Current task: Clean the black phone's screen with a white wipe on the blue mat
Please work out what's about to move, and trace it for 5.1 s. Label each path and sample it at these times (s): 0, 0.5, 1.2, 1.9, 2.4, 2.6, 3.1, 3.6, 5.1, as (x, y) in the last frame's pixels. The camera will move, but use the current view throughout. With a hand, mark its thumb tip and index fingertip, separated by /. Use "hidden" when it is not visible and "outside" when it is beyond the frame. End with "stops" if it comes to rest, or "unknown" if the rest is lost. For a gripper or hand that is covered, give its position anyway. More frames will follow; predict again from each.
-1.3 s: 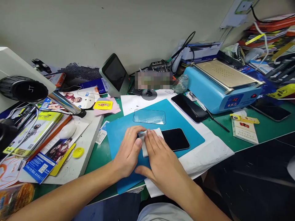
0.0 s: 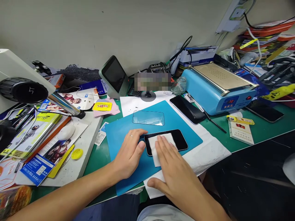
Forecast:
white wipe: (161, 147) (172, 138) (179, 113) (181, 116) (181, 116) (181, 116) (181, 116) (181, 116) (176, 116)
clear glass screen protector: (148, 118) (148, 118) (148, 118) (149, 118) (166, 141) stops
left hand: (144, 140)/(149, 134) (143, 141)/(148, 134) (146, 141)/(149, 134) (141, 138)/(139, 127) (155, 151)/(153, 134) (155, 152)/(152, 135) (155, 154)/(152, 134) (156, 153)/(153, 134) (154, 152)/(153, 135)
right hand: (148, 178)/(153, 142) (172, 151)/(167, 133) (179, 109)/(174, 102) (160, 121)/(159, 121) (183, 146)/(176, 140) (179, 149)/(174, 130) (182, 145)/(175, 135) (184, 146)/(177, 136) (176, 117)/(173, 121)

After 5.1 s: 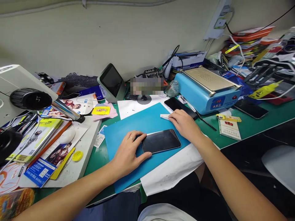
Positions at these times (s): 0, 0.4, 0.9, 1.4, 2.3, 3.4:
white wipe: (167, 117) (168, 126) (168, 131) (167, 135) (171, 134) (173, 136)
right hand: (169, 118)/(167, 121) (167, 137)/(165, 131) (173, 141)/(168, 138) (162, 148)/(162, 140) (166, 149)/(166, 139) (175, 152)/(171, 144)

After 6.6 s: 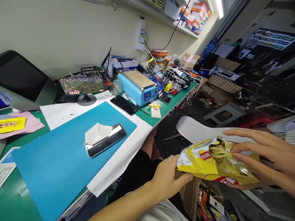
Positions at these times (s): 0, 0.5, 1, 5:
yellow bag of potato chips: (218, 163) (224, 169) hidden hidden
left hand: (192, 177)/(187, 159) (159, 199)/(157, 168) (101, 160)/(124, 153) unknown

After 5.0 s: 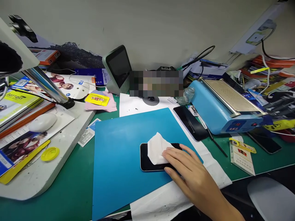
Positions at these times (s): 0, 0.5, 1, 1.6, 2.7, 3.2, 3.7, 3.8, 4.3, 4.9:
white wipe: (159, 149) (168, 153) (175, 153) (161, 160) (159, 130) stops
right hand: (169, 164)/(160, 155) (172, 165)/(164, 151) (166, 171)/(171, 144) (166, 174)/(158, 157) (201, 217)/(158, 174) unknown

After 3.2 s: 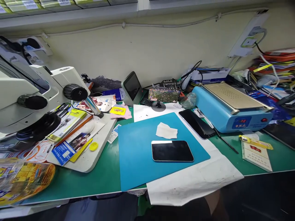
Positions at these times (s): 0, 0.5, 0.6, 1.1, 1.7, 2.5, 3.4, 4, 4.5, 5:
clear glass screen protector: (172, 151) (172, 151) (172, 151) (168, 150) (169, 150) (169, 149) (169, 150) (168, 117) (171, 119) (173, 125)

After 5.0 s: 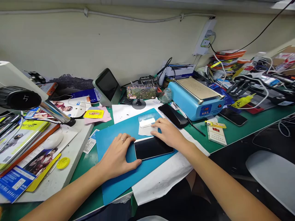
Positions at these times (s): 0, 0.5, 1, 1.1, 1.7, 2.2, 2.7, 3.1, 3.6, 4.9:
white wipe: (147, 129) (155, 135) (160, 142) (162, 143) (145, 142) (160, 148) (152, 142) (162, 140) (161, 142) (166, 142)
right hand: (152, 130)/(151, 129) (163, 133)/(161, 138) (153, 172)/(152, 144) (156, 175)/(154, 145) (133, 178)/(137, 142) (150, 181)/(151, 148) (139, 174)/(143, 142) (150, 166)/(152, 140) (148, 169)/(151, 141) (153, 169)/(156, 141)

